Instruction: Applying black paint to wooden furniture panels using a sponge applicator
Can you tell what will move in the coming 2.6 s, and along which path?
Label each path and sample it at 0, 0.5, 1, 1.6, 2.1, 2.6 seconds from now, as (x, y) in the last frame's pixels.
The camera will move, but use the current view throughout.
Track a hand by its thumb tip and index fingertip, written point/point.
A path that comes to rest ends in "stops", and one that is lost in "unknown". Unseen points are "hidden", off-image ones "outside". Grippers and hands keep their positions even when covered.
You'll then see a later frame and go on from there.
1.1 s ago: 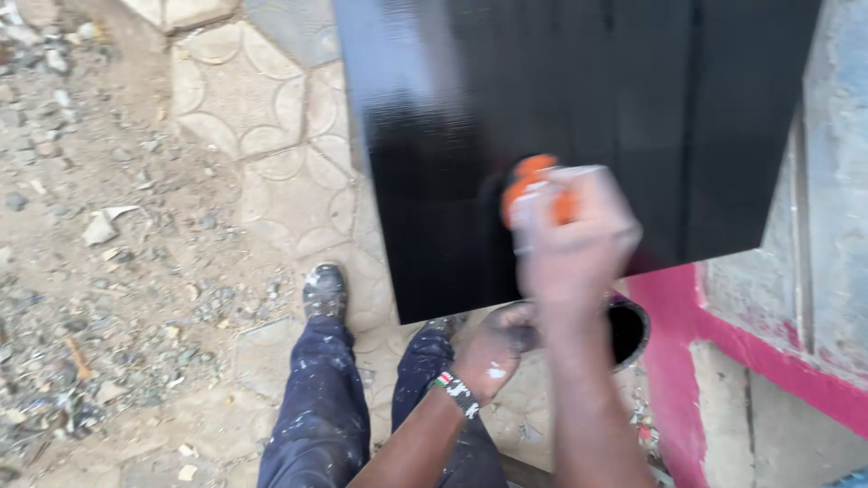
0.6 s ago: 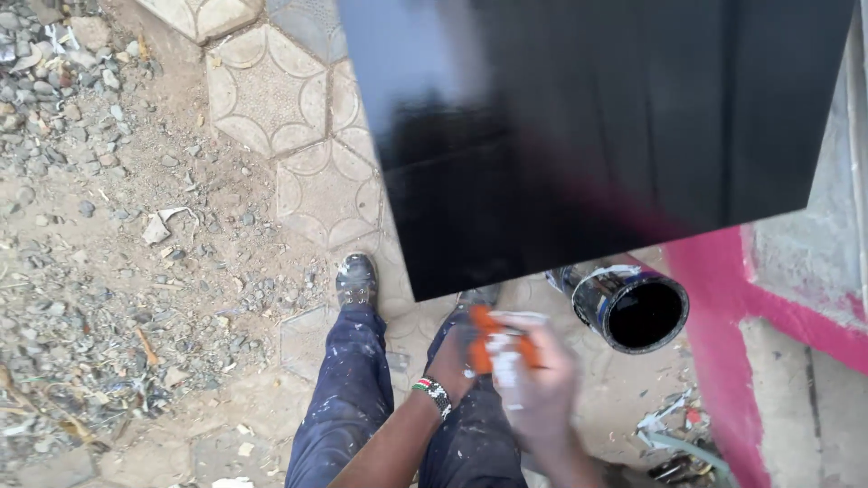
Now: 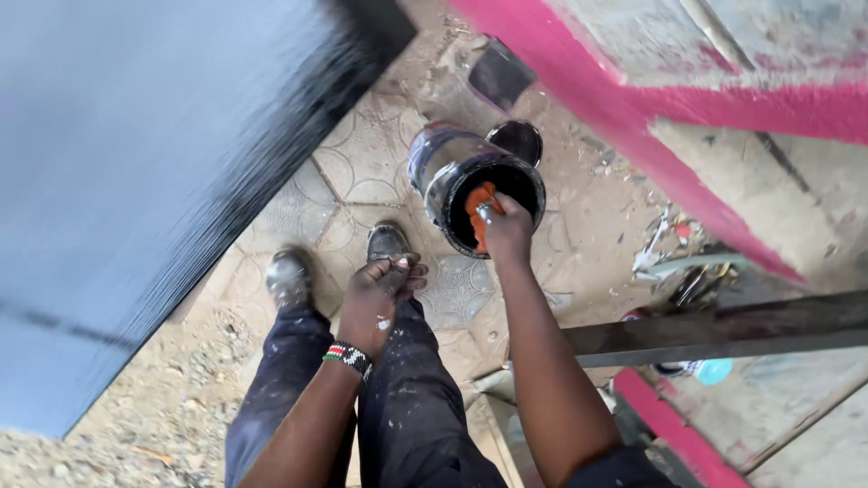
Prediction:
orange sponge applicator: (480, 213) (478, 198) (471, 205) (474, 211) (482, 218) (481, 236)
left hand: (409, 263)/(418, 262) (428, 250)/(435, 240) (430, 246)/(435, 241) (437, 247)/(441, 233) (433, 248)/(435, 233) (438, 249)/(443, 229)
right hand: (484, 201)/(495, 192) (477, 189)/(489, 181) (474, 194)/(485, 185) (474, 194)/(479, 183) (493, 203)/(488, 208) (480, 213)/(480, 217)

